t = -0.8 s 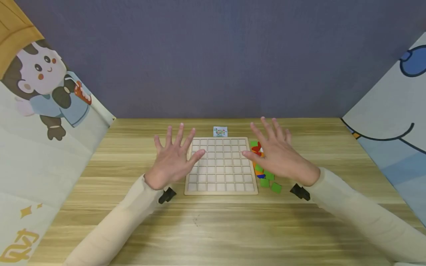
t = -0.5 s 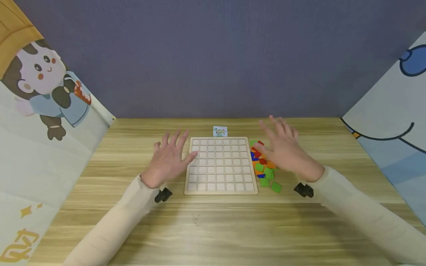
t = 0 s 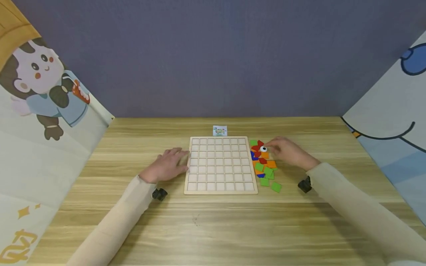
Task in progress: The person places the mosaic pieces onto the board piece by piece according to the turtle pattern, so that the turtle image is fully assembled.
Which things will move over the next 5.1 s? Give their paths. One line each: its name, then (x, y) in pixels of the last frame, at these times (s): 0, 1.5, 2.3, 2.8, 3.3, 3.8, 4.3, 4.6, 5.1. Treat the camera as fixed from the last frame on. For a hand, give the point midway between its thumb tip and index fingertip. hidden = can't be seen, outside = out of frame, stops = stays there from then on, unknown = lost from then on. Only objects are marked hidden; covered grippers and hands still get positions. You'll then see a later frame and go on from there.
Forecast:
white eye tile: (264, 149) (223, 140) (194, 147) stops
right hand: (271, 149) (225, 143) (194, 148) (197, 148) (201, 148) (240, 140) (270, 158) (269, 176) (268, 172)

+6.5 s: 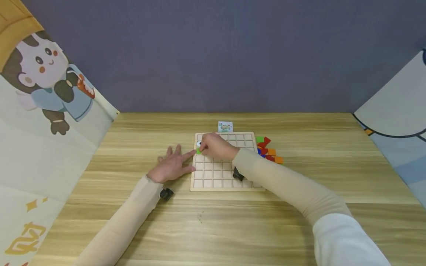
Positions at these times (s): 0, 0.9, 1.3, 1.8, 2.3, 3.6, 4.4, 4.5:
red quarter-circle tile: (267, 140) (268, 136) (268, 134) (270, 133) (260, 130) (207, 143) stops
right hand: (202, 153) (259, 132) (272, 136) (272, 136) (262, 133) (209, 145) (250, 132) (256, 133)

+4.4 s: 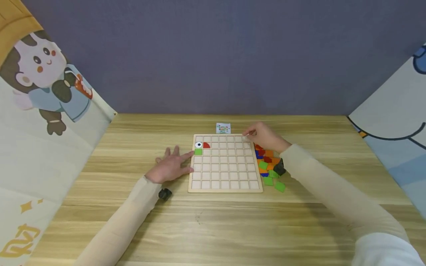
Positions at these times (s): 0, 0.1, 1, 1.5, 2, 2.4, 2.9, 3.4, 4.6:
green square tile: (259, 141) (259, 141) (259, 140) (256, 137) (222, 150) (207, 152) stops
right hand: (247, 136) (253, 137) (265, 142) (259, 139) (224, 152) (210, 154) (209, 154) (211, 152) (267, 174)

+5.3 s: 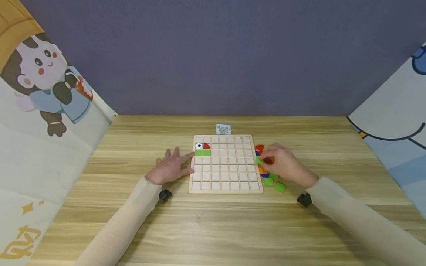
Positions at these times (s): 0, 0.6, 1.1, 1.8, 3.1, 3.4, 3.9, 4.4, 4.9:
green square tile: (260, 160) (223, 157) (207, 161) stops
red quarter-circle tile: (260, 148) (260, 148) (260, 148) (260, 148) (260, 148) (259, 148) (259, 149) (236, 152) (215, 160)
right hand: (262, 164) (226, 160) (210, 165) (208, 165) (268, 154) (266, 150) (263, 151) (239, 156) (217, 163)

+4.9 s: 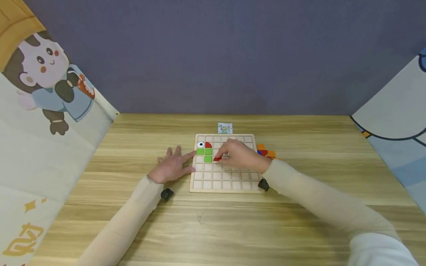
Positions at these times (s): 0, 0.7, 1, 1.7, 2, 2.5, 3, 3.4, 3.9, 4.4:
red quarter-circle tile: (217, 159) (215, 164) (208, 166) stops
right hand: (219, 162) (215, 164) (208, 166) (207, 169) (207, 169) (218, 158) (263, 145) (269, 156) (265, 153) (264, 151)

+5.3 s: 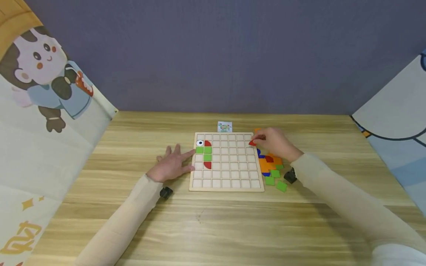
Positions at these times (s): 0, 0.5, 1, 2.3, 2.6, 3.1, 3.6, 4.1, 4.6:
red quarter-circle tile: (252, 143) (219, 148) (217, 149) (215, 153) stops
orange square tile: (257, 130) (257, 130) (257, 130) (258, 134) (257, 136) (237, 144) (218, 161) (214, 160) (215, 158)
right hand: (254, 143) (220, 146) (219, 149) (261, 135) (260, 138) (240, 147) (222, 165) (217, 164) (219, 161)

